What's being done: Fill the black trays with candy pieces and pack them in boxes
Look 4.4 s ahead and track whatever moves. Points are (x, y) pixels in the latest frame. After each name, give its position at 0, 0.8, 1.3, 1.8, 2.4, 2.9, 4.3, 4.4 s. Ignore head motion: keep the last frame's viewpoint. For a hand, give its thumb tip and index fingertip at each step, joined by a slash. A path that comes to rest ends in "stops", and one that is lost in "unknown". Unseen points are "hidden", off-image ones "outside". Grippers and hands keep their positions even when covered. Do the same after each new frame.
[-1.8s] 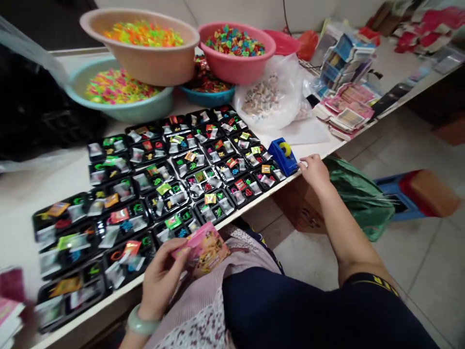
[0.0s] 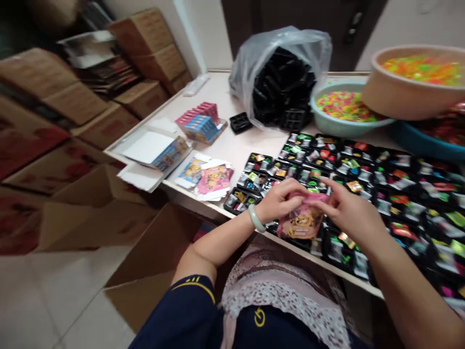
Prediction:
pink cartoon candy box: (302, 217) (230, 149) stops
pink cartoon candy box: (214, 179) (214, 179) (204, 177) (278, 187) (309, 222) (314, 260) (314, 274) (311, 274)
left hand: (298, 194)/(304, 192) (212, 161)/(207, 157) (202, 172)/(196, 174) (270, 194)/(273, 183) (303, 227)/(299, 199) (309, 239)/(312, 234) (310, 257)/(314, 258) (307, 262)/(310, 261)
right hand: (310, 203)/(317, 182) (287, 207)/(282, 203) (258, 206)/(252, 203) (275, 189)/(275, 190) (322, 233)/(332, 212) (342, 254)/(341, 249) (334, 274)/(331, 269) (332, 278)/(328, 271)

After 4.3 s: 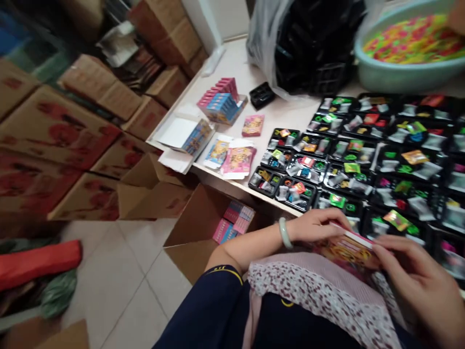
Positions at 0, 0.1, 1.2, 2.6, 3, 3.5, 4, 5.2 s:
pink cartoon candy box: (349, 251) (345, 252) (383, 240) (396, 184) (353, 159) (259, 117) (255, 122) (252, 92)
black tray filled with candy: (284, 139) (284, 139) (284, 139) (284, 139) (284, 139) (284, 139) (278, 133) (277, 130)
left hand: (346, 234)/(351, 235) (341, 239)/(346, 238) (377, 220)/(377, 214) (379, 201)/(417, 174) (337, 167)/(349, 159) (245, 120)/(246, 114) (247, 125)/(250, 118) (244, 104)/(247, 106)
right hand: (377, 253)/(373, 248) (373, 257)/(368, 250) outside (394, 182)/(387, 161) (343, 159)/(350, 139) (285, 133)/(279, 122) (277, 142)/(271, 139) (277, 140)/(271, 133)

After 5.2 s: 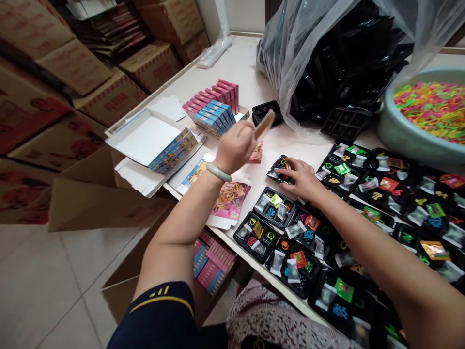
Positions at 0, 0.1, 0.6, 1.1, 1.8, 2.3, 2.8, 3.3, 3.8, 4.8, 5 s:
pink cartoon candy box: (264, 124) (278, 145) (258, 155) (260, 152) (257, 152) (259, 154) (262, 155) (267, 159) (335, 231) outside outside
black tray filled with candy: (283, 171) (286, 173) (286, 172) (278, 167) (275, 168) (279, 168) (282, 169) (284, 169) (336, 197) hidden hidden
left hand: (251, 138)/(254, 140) (265, 149)/(267, 151) (268, 163)/(268, 165) (266, 163)/(262, 165) (269, 167)/(270, 166) (270, 166)/(266, 166) (274, 168)/(276, 168) (280, 170)/(281, 171) (320, 188)/(313, 186) outside outside
right hand: (282, 183)/(275, 172) (285, 186)/(277, 174) (286, 186)/(278, 175) (278, 181)/(271, 171) (275, 181)/(269, 169) (272, 175)/(266, 172) (283, 175)/(280, 171) (282, 174)/(279, 171) (338, 208)/(340, 183) outside outside

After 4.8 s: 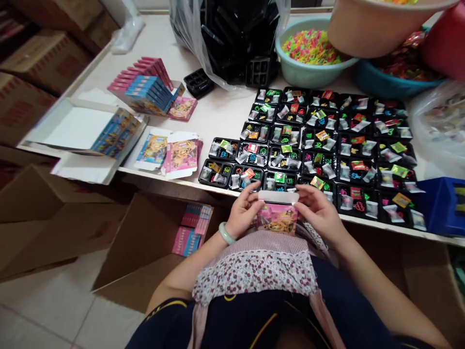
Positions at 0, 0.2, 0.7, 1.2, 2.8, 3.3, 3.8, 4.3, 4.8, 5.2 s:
pink cartoon candy box: (277, 214) (280, 217) (279, 216) (317, 207) (245, 142) (100, 70) (118, 73) stops
pink cartoon candy box: (181, 155) (181, 155) (181, 155) (181, 155) (181, 155) (181, 155) (174, 159) (181, 152) (277, 137) (289, 169)
left hand: (263, 204)/(266, 197) (271, 213)/(273, 209) (268, 217)/(270, 214) (293, 196)/(292, 190) (236, 130)/(234, 127) (106, 82)/(101, 81) (174, 159)/(163, 158) (181, 147)/(179, 147) (263, 154)/(269, 136) (274, 169)/(272, 152)
right hand: (296, 206)/(292, 200) (292, 215)/(291, 212) (292, 220)/(287, 217) outside (268, 156)/(272, 139) unknown

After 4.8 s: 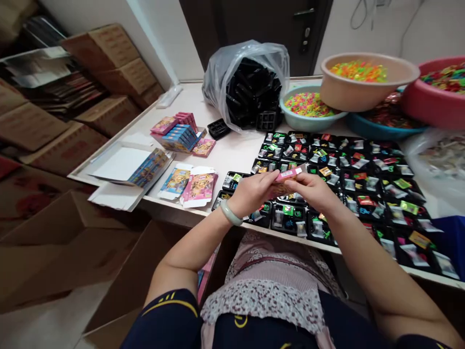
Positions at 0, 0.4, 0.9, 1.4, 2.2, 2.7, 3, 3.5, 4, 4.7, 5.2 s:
pink cartoon candy box: (287, 177) (299, 204) (294, 249) (296, 256) (303, 248) (317, 217) (320, 216) (356, 221) (323, 215) (231, 157) (233, 151)
left hand: (276, 190)/(280, 175) (286, 204)/(283, 188) (285, 240)/(285, 226) (292, 245)/(294, 242) (291, 243)/(293, 232) (299, 207)/(296, 195) (301, 206)/(299, 195) (334, 220)/(337, 211) (321, 217)/(329, 212) (217, 154)/(221, 152) (225, 154)/(229, 148)
right hand: (285, 182)/(278, 180) (305, 213)/(305, 202) (311, 249)/(307, 231) (313, 250)/(313, 248) (340, 258)/(333, 238) outside outside (418, 247)/(407, 240) (326, 211)/(328, 195) (281, 175)/(277, 174) (272, 155)/(267, 156)

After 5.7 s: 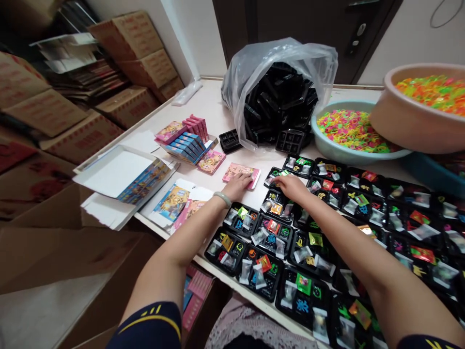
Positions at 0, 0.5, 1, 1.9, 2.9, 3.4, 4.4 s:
pink cartoon candy box: (241, 174) (240, 175) (237, 172) (234, 169) (234, 167) (235, 168) (263, 187)
black tray filled with candy: (278, 179) (273, 176) (264, 173) (254, 174) (253, 172) (254, 173) (264, 176)
left hand: (246, 188)/(254, 180) (257, 183)/(255, 182) (247, 172)/(244, 174) (244, 171)/(240, 171) (247, 170)/(243, 168) (246, 171)/(243, 168) (252, 168)/(251, 170)
right hand: (280, 182)/(273, 180) (272, 184)/(267, 176) (264, 184)/(258, 176) (258, 185)/(249, 178) (252, 183)/(247, 176) (251, 185)/(247, 178) (267, 185)/(262, 168)

